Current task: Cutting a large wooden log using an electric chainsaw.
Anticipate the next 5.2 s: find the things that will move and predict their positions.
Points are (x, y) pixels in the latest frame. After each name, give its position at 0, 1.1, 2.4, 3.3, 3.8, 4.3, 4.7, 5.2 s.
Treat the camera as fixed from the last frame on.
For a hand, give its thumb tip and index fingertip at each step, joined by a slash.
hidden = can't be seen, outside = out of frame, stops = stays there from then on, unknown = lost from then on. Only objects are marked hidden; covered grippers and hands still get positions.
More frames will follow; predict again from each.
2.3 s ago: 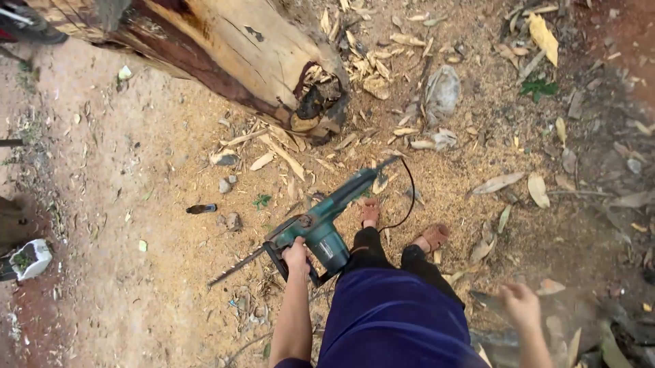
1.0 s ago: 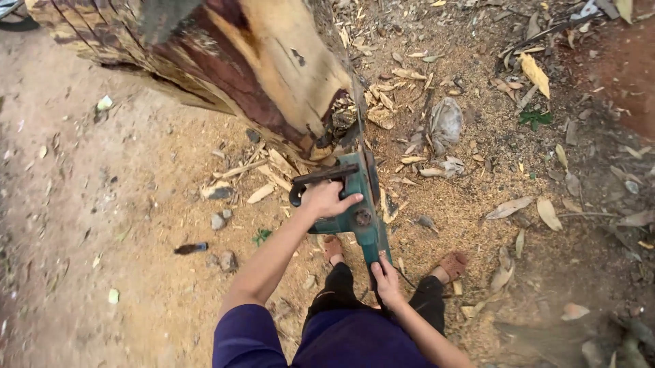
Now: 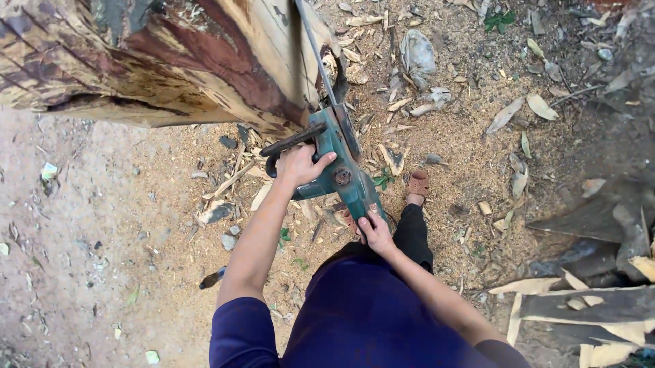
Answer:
teal electric chainsaw: (339, 162) (356, 169) (359, 170) (357, 165) (362, 171) (365, 171) (357, 161) (357, 157)
left hand: (334, 156)/(315, 164) (352, 165)/(332, 176) (355, 165)/(336, 177) (353, 161)/(334, 174) (357, 165)/(338, 176) (362, 166)/(345, 177) (355, 156)/(336, 168) (353, 151)/(335, 164)
right hand: (360, 217)/(359, 228) (379, 222)/(383, 232) (382, 221)/(387, 232) (382, 216)/(387, 226) (385, 221)/(391, 232) (389, 221)/(394, 232) (381, 214)/(386, 219) (382, 204)/(388, 215)

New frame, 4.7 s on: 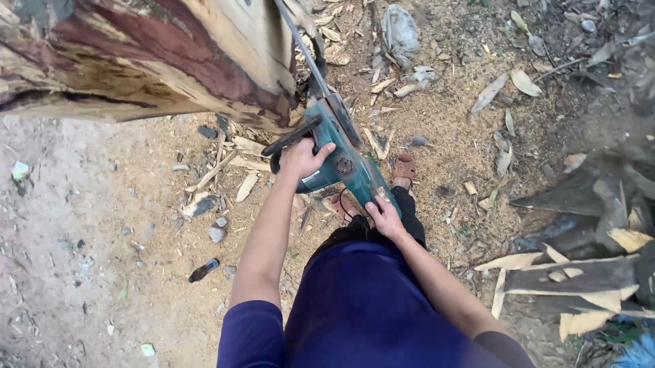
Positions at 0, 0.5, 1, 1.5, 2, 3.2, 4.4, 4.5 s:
teal electric chainsaw: (339, 150) (339, 146) (346, 155) (346, 154) (345, 156) (341, 151) (356, 160) (354, 158)
left hand: (335, 146)/(317, 158) (333, 140)/(316, 154) (340, 152)/(323, 164) (340, 149)/(324, 162) (338, 152)/(322, 164) (336, 146)/(322, 158) (349, 152)/(335, 163) (348, 152)/(334, 163)
right hand: (365, 202)/(371, 207) (367, 193)/(373, 203) (371, 207)/(377, 218) (372, 205)/(378, 215) (372, 208)/(377, 217) (369, 203)/(374, 211) (380, 210)/(385, 224) (379, 210)/(384, 223)

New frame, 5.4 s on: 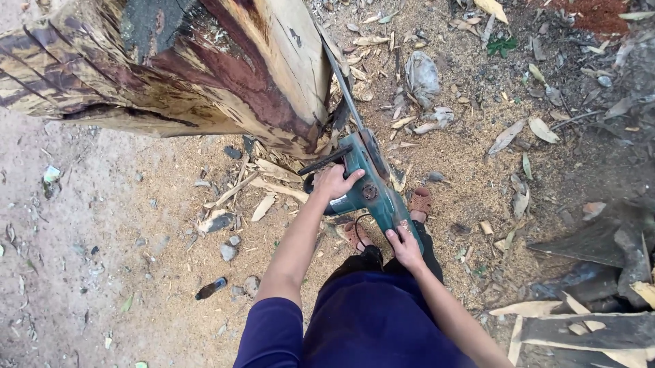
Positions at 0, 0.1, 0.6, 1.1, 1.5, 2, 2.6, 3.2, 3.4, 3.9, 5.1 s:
right hand: (388, 228)/(393, 240) (389, 230)/(394, 242) (389, 225)/(394, 237) (387, 231)/(392, 242) (387, 233)/(393, 242) (379, 225)/(384, 230) (385, 236)/(390, 243) (387, 239)/(392, 247) (388, 242)/(393, 247) (391, 226)/(395, 237) (391, 238)/(395, 253)

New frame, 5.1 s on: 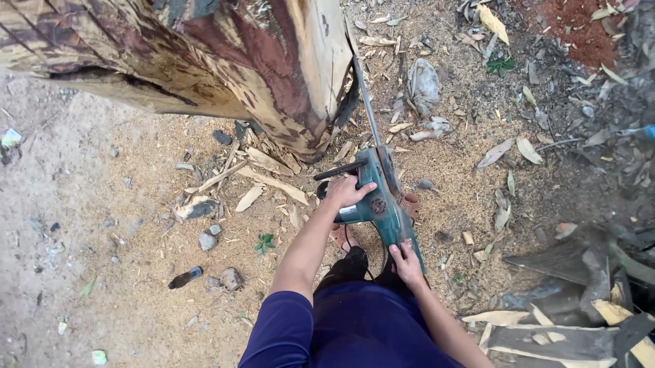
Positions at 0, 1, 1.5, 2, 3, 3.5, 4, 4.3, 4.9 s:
teal electric chainsaw: (377, 191) (365, 184) (370, 181) (371, 183) (379, 192) (374, 190) (373, 177) (368, 177) (369, 172)
left hand: (376, 186)/(359, 192) (358, 188)/(338, 193) (365, 181)/(342, 188) (365, 179)/(347, 185) (382, 188)/(356, 194) (377, 185)/(352, 194) (376, 172)/(350, 179) (368, 173)/(343, 181) (378, 161)/(350, 167)
right hand: (390, 244)/(393, 259) (381, 242)/(383, 240) (382, 234)/(384, 233) (383, 234)/(385, 231) (388, 246)/(390, 246) (385, 248)/(389, 247) (382, 233)/(385, 234) (378, 233)/(380, 235) (376, 227)/(379, 229)

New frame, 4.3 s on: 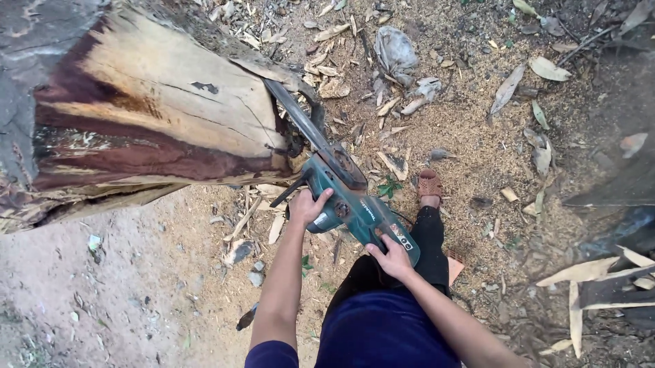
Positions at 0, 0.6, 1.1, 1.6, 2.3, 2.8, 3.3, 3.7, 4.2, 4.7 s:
teal electric chainsaw: (339, 191) (334, 188) (339, 192) (343, 196) (340, 191) (341, 195) (346, 197) (346, 196) (349, 196) (352, 197)
left hand: (331, 191)/(317, 204) (329, 180)/(312, 192) (338, 188)/(320, 189) (341, 195)/(326, 194) (337, 190)/(318, 190) (340, 191)/(322, 192) (347, 195)/(328, 196) (347, 193)/(328, 194) stops
right hand: (367, 244)/(376, 242) (363, 239)/(371, 237) (371, 241)/(378, 245) (374, 247)/(380, 248) (369, 242)/(377, 247) (370, 244)/(379, 245) (376, 247)/(384, 248) stops

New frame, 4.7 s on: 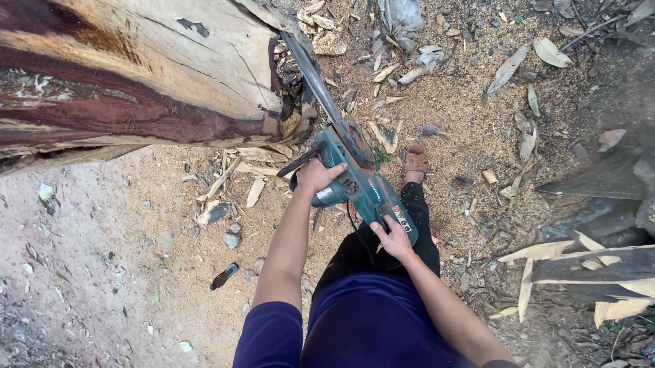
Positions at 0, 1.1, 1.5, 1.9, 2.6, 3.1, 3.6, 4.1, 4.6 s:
teal electric chainsaw: (348, 170) (348, 167) (348, 162) (357, 166) (345, 148) (342, 144) (341, 140) (343, 140) (352, 140)
left hand: (352, 169)/(327, 167) (354, 163)/(329, 163) (352, 160)/(327, 161) (366, 161)/(344, 169) (341, 144)/(324, 159) (344, 139)/(325, 152) (340, 135)/(326, 147) (339, 136)/(325, 147) (355, 133)/(334, 144)
right hand: (372, 223)/(377, 222) (375, 219)/(379, 219) (374, 215)/(379, 215) (381, 220)/(383, 220) (381, 197)/(387, 193) (380, 194)/(386, 200) (378, 189)/(384, 193) (377, 190)/(382, 191) (382, 190)/(388, 191)

